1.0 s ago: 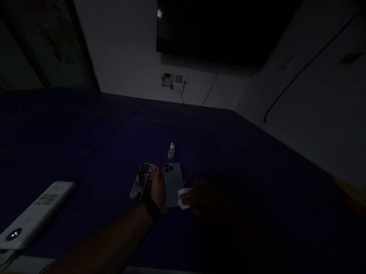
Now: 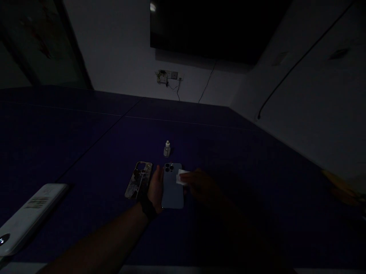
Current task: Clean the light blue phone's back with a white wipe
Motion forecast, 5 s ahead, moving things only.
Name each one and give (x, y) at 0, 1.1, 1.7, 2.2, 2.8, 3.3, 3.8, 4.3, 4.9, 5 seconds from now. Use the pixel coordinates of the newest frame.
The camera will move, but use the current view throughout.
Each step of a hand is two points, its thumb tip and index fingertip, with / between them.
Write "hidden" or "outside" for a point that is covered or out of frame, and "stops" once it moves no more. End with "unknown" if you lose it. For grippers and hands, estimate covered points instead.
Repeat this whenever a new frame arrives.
white wipe: (182, 177) (180, 183) (180, 178) (186, 170) (189, 171) (188, 184) (181, 215) (181, 184) (181, 186) (178, 210)
left hand: (163, 165)/(176, 167) (166, 166)/(180, 168) (166, 166)/(179, 167) (168, 166)/(182, 168) (169, 168)/(185, 170) (168, 168)/(183, 171) (167, 168)/(184, 173) (166, 167)/(183, 170) (166, 167)/(179, 166) (164, 167)/(178, 166)
right hand: (189, 186)/(179, 182) (186, 190)/(176, 188) (187, 187)/(177, 184) (192, 177)/(181, 173) (196, 180)/(184, 174) (197, 193)/(184, 187) (190, 229)/(183, 218) (190, 194)/(177, 188) (189, 197)/(177, 191) (187, 215)/(174, 212)

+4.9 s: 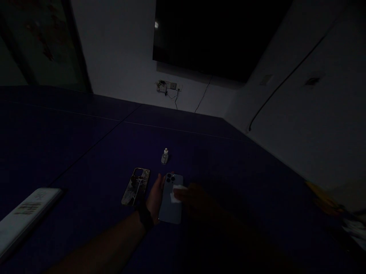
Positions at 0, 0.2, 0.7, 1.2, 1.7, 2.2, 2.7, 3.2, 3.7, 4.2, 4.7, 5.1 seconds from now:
white wipe: (178, 193) (174, 218) (171, 213) (168, 208) (171, 211) (172, 205) (172, 213) (169, 177) (171, 179) (181, 174) (177, 206) (176, 198)
right hand: (185, 204)/(174, 198) (182, 223)/(170, 219) unknown

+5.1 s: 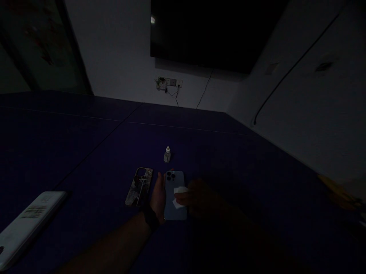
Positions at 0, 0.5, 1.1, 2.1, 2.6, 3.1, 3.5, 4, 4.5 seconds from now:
white wipe: (180, 197) (186, 178) (188, 179) (181, 218) (179, 216) (175, 203) (174, 188) (180, 193) (184, 197)
right hand: (187, 209)/(175, 206) (191, 188)/(181, 182) (194, 189)/(182, 182) (189, 224)/(177, 221) (186, 220)/(175, 216) (176, 213)/(170, 207) (178, 200)/(168, 194) (191, 201)/(183, 189) (188, 207)/(187, 198)

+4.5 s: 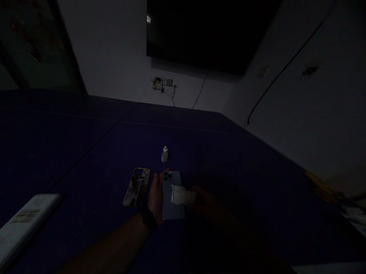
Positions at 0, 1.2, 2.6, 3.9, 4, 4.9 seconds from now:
light blue phone: (173, 194) (173, 195) (175, 198) (176, 202) (176, 202) hidden
white wipe: (182, 196) (176, 189) (181, 177) (170, 214) (174, 184) (178, 178)
right hand: (186, 205)/(185, 196) (183, 188)/(182, 183) (182, 209)/(177, 181) (174, 263)/(159, 220) (177, 227)/(169, 187) (179, 215)/(177, 181)

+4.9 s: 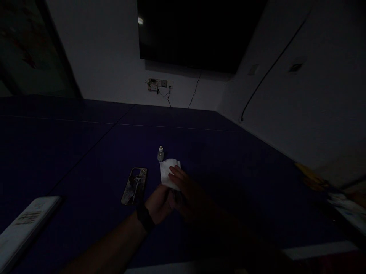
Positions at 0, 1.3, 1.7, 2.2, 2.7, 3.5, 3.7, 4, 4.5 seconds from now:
light blue phone: hidden (176, 201) (176, 201) (175, 193) (179, 186) (181, 183) (174, 184) (170, 187) (167, 188)
white wipe: (170, 174) (181, 153) (175, 160) stops
patterned phone case: (134, 186) (134, 186) (134, 186) (134, 186) (145, 186) (165, 185) (168, 188) stops
right hand: (174, 208)/(170, 177) (182, 151)/(180, 150) (173, 155)/(173, 149) (181, 184)/(176, 192) (186, 176)/(176, 176) (188, 174)/(179, 176) (182, 176)/(177, 175) (174, 180)/(170, 177) (171, 183)/(174, 169)

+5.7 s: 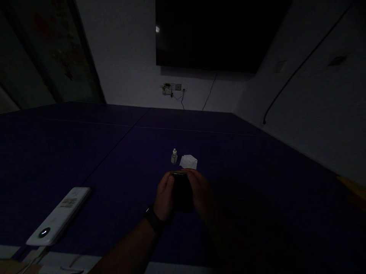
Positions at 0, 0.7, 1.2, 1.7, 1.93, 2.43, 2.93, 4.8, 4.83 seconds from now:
light blue phone: (182, 191) (182, 192) (171, 183) (184, 177) (186, 190) (186, 190) (183, 184) (195, 182) (195, 183)
patterned phone case: (182, 191) (182, 192) (171, 184) (184, 178) (185, 190) (186, 191) (183, 185) (195, 183) (195, 184)
left hand: (174, 176)/(180, 174) (171, 178)/(176, 172) (154, 170)/(167, 167) (168, 175)/(168, 169) (185, 196)/(188, 182) (182, 192)/(187, 188) (176, 175)/(175, 172) (176, 177)/(189, 184) (177, 178)/(192, 184)
right hand: (187, 172)/(179, 174) (186, 173)/(177, 174) (187, 180)/(180, 182) (199, 181)/(193, 177) (193, 191)/(186, 188) (190, 186)/(185, 185) (193, 172)/(186, 170) (209, 172)/(189, 169) (211, 172)/(188, 170)

